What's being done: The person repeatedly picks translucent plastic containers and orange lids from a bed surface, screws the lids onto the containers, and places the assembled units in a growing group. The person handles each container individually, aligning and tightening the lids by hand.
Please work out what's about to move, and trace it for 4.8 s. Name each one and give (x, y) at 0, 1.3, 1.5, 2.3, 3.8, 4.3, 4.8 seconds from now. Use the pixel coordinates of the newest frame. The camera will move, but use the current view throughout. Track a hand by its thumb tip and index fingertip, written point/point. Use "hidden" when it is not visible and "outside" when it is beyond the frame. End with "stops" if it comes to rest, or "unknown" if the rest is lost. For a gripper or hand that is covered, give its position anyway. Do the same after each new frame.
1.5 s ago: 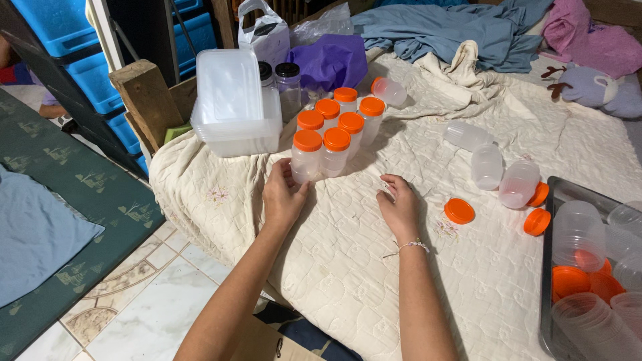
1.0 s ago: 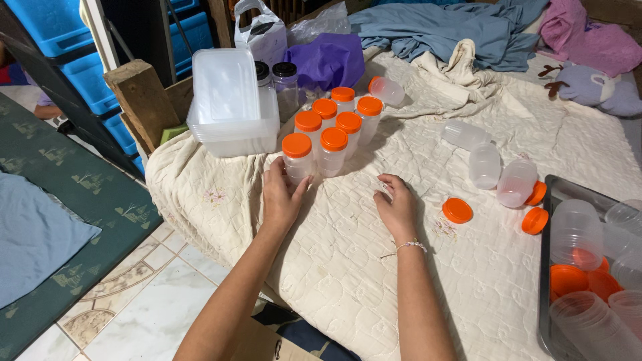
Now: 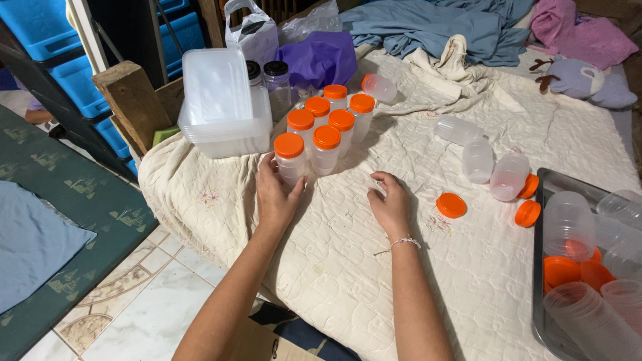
translucent jar with orange lid: (291, 160) (286, 159) (285, 157) (284, 158) (266, 164) (254, 155) (277, 154)
left hand: (305, 181)/(273, 154) (299, 178)/(272, 158) (297, 178)/(269, 155) (295, 178)/(264, 155) (273, 184)/(275, 162) (278, 162)/(262, 150) (291, 173)/(272, 146)
right hand: (372, 191)/(374, 175) (372, 191)/(373, 176) (372, 191)/(373, 176) (371, 191)/(373, 176) (292, 214)/(295, 175) (285, 213)/(293, 178) (270, 222)/(285, 202)

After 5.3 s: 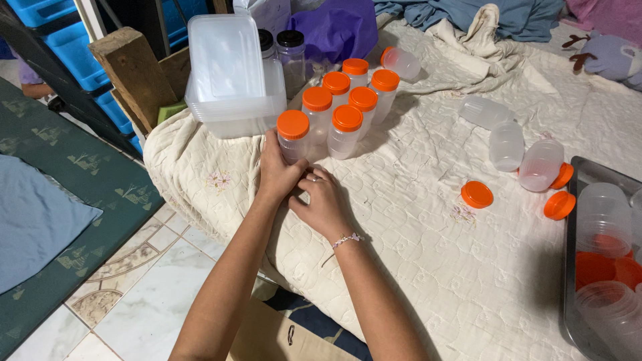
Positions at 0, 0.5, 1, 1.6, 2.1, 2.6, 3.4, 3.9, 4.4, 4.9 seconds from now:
translucent jar with orange lid: (400, 63) (400, 63) (400, 63) (400, 63) (400, 63) (400, 63) (400, 63) (400, 63) (359, 75) (369, 89)
left hand: (302, 159)/(284, 128) (301, 159)/(283, 128) (308, 159)/(284, 134) (305, 156)/(274, 130) (309, 156)/(274, 129) (312, 154)/(273, 124) (319, 154)/(268, 115) (467, 220)/(473, 167) (412, 120)/(406, 77) (383, 108)/(375, 104)
right hand: (293, 199)/(299, 192) (299, 192)/(299, 183) (298, 194)/(299, 185) (298, 195)/(300, 184) (298, 195)/(301, 185) (299, 195)/(302, 188) (318, 201)/(318, 192) (503, 170)/(526, 153) (465, 193)/(517, 171) (438, 193)/(468, 174)

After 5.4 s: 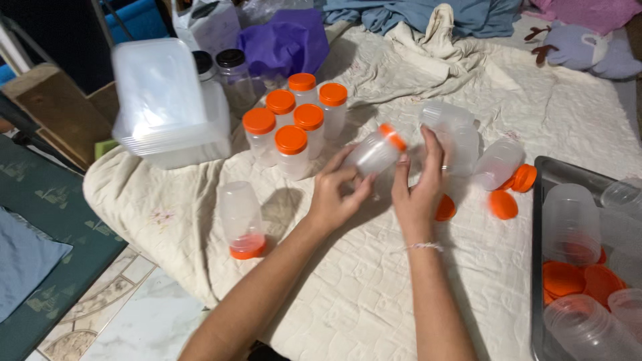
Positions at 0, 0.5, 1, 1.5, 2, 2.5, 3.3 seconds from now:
translucent jar with orange lid: (242, 220) (242, 220) (231, 204) (237, 157) (259, 147) (265, 139) (263, 145)
translucent jar with orange lid: (375, 152) (376, 171) (326, 170) (290, 172) (296, 164) (296, 159) (296, 157)
left hand: (371, 180)/(359, 189) (324, 206)/(310, 182) (257, 240)/(264, 185) (265, 148)/(240, 140) (279, 169)/(250, 147) stops
right hand: (402, 159)/(429, 135) (357, 178)/(400, 146) (312, 191)/(337, 161) (275, 190)/(300, 160) (281, 183)/(309, 151) (286, 182)/(310, 156) (291, 182)/(315, 156)

